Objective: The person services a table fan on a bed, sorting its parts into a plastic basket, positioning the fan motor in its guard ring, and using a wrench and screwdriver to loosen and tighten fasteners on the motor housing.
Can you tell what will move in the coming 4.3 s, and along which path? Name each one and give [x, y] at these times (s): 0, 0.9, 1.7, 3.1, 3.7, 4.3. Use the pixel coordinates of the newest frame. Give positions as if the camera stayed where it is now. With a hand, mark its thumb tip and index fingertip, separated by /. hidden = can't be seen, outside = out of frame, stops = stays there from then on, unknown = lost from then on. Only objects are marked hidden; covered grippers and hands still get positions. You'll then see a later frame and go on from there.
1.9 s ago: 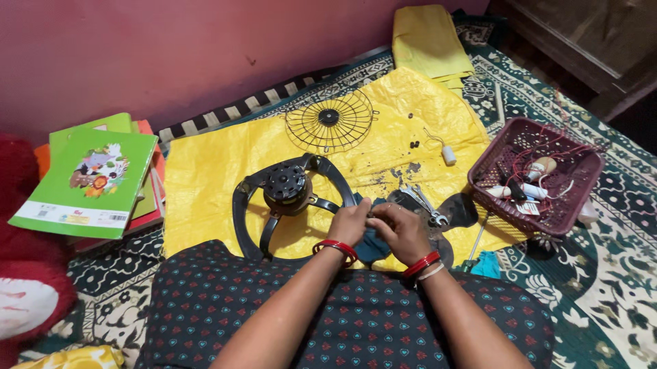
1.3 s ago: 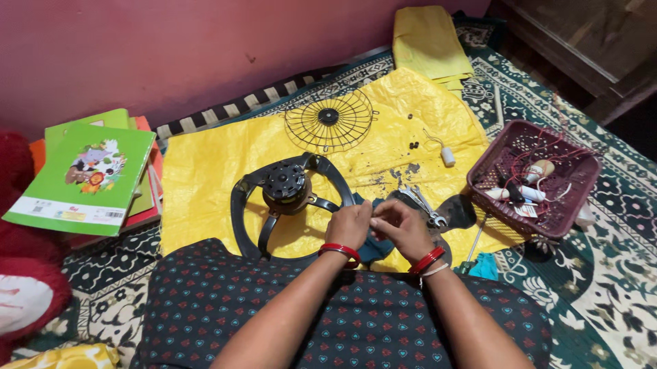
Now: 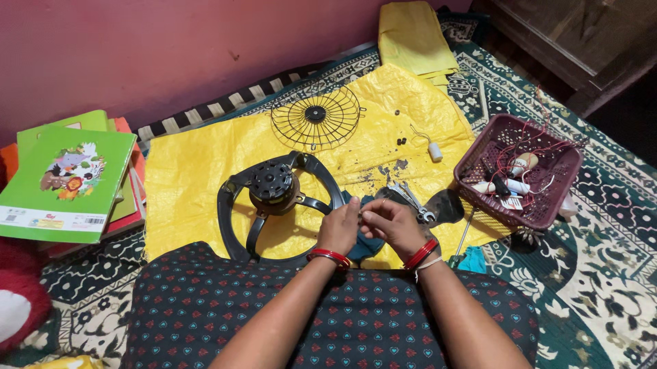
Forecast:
left hand: [354, 198]/[356, 218] [362, 212]/[360, 205] [361, 216]/[358, 209] [351, 198]/[353, 226] [316, 212]/[322, 213] [315, 213]/[317, 213]
right hand: [368, 214]/[364, 210] [376, 206]/[368, 209] [372, 211]/[367, 207] [365, 219]/[361, 209] [372, 214]/[369, 207] [382, 231]/[379, 224]

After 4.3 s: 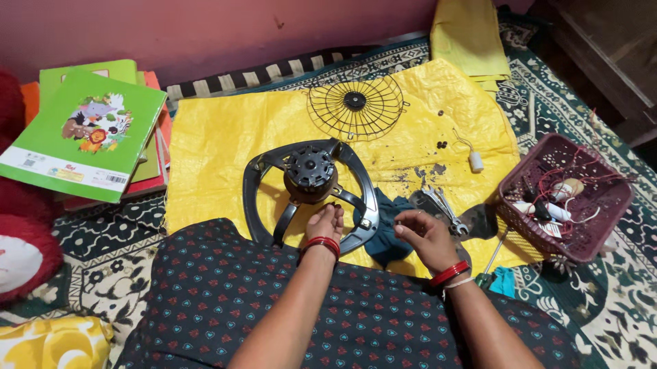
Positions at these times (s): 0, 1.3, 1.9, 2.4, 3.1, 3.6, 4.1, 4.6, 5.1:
black fan motor in guard ring: [310, 182] [313, 185] [312, 184] [318, 184] [330, 187] stops
left hand: [332, 199]/[333, 199] [327, 203]/[335, 201] [337, 194]/[339, 196] [344, 201]/[344, 202] [361, 217]/[365, 206] stops
right hand: [399, 229]/[397, 221] [400, 237]/[398, 230] [401, 233]/[400, 224] [418, 231]/[416, 221] [377, 209]/[381, 200] [369, 205]/[372, 195] [368, 204]/[367, 196] stops

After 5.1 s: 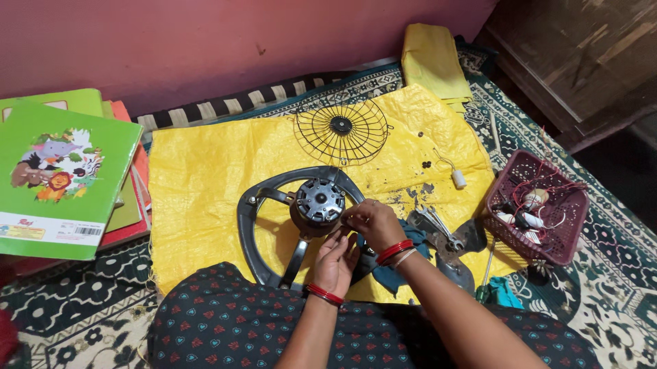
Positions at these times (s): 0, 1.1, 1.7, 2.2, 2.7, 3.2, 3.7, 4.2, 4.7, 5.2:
left hand: [344, 238]/[345, 225] [337, 222]/[339, 221] [332, 222]/[336, 221] [334, 221]/[336, 218] [333, 222]/[336, 220] [332, 224]/[334, 219] stops
right hand: [350, 222]/[346, 214] [343, 221]/[338, 214] [337, 221]/[342, 215] [339, 221]/[341, 214] [337, 223]/[338, 214] [336, 223]/[340, 216] [333, 224]/[338, 214] [329, 220]/[335, 215] [332, 220]/[338, 215] [336, 223]/[338, 212]

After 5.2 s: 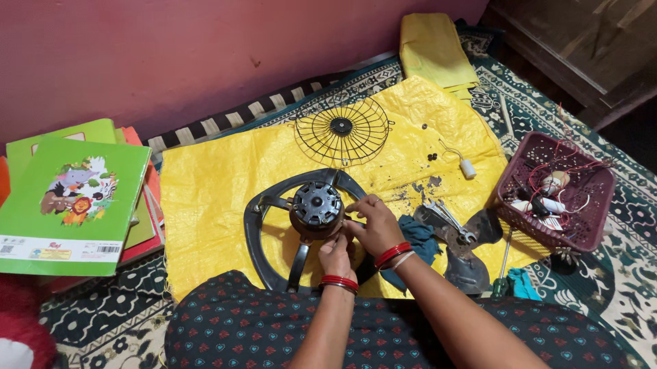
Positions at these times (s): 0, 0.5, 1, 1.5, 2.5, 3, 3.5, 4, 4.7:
left hand: [344, 223]/[346, 217] [345, 223]/[346, 219] [342, 224]/[344, 219] [343, 223]/[344, 220] [338, 219]/[341, 222] [329, 220]/[332, 222] [349, 255]/[348, 255] [377, 255]/[376, 260] [421, 267]/[412, 246]
right hand: [349, 224]/[350, 213] [346, 223]/[351, 215] [347, 224]/[353, 218] [349, 223]/[350, 215] [371, 216]/[371, 205] [469, 208]/[468, 204] [423, 217]/[425, 211] [478, 181]/[443, 190] [469, 185]/[437, 184]

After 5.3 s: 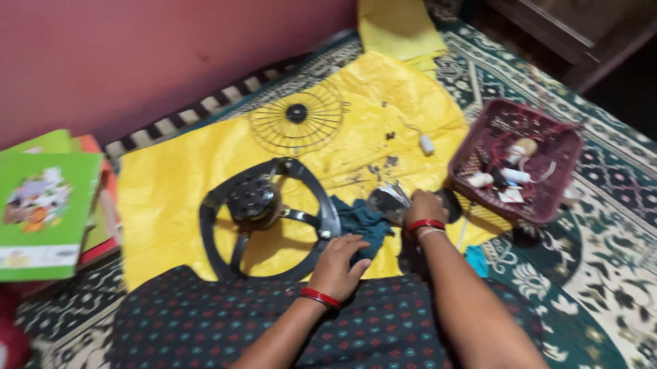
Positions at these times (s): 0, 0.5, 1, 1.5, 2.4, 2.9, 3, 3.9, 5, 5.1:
black fan motor in guard ring: [257, 208] [257, 208] [273, 206] [273, 207] [276, 207] [275, 209] [275, 209] [274, 211] [277, 208] [277, 206]
small silver wrench: hidden [360, 192] [328, 198] [332, 200] [328, 198] [352, 204] [352, 204] [352, 206] [322, 199] [324, 196]
left hand: [366, 264]/[364, 246] [290, 219]/[268, 182] [302, 209]/[296, 157] [308, 193]/[302, 160] [308, 206]/[305, 162] [309, 209]/[306, 164] [311, 211]/[306, 166] [312, 199]/[306, 169] [310, 200]/[305, 163] [310, 200]/[306, 161]
right hand: [410, 210]/[412, 201] [377, 190]/[375, 193] [344, 196]/[340, 198] [339, 195]/[343, 198] [345, 214]/[333, 198] [349, 193]/[325, 191] [351, 193]/[321, 192] [357, 198]/[328, 196] [326, 214]/[324, 202] [325, 211]/[326, 199]

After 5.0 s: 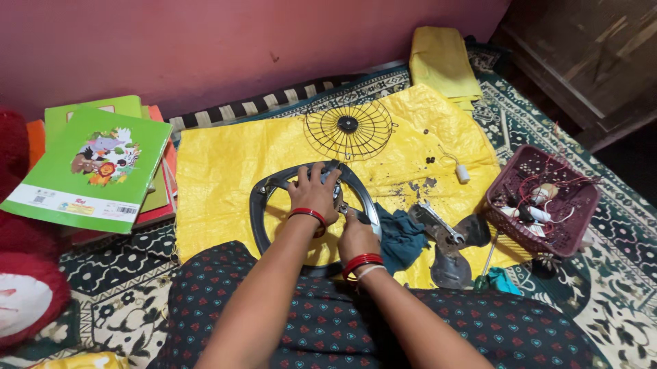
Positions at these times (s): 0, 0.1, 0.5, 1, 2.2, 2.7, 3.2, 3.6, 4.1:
small silver wrench: [346, 210] [347, 207] [352, 207] [345, 215] [329, 205] [327, 187] [326, 168] hidden hidden
left hand: [336, 209]/[337, 173] [336, 208]/[338, 171] [340, 200]/[341, 170] [331, 217]/[344, 173] [318, 206]/[315, 202] [323, 171]/[327, 166] [323, 178]/[320, 171] [338, 177]/[340, 165] [386, 228]/[387, 222]
right hand: [348, 224]/[346, 213] [347, 221]/[347, 211] [365, 218]/[359, 207] [336, 218]/[331, 229] [384, 214]/[362, 217] [399, 211]/[389, 213] [376, 192]/[372, 193] [377, 200]/[374, 197] [383, 211]/[372, 204]

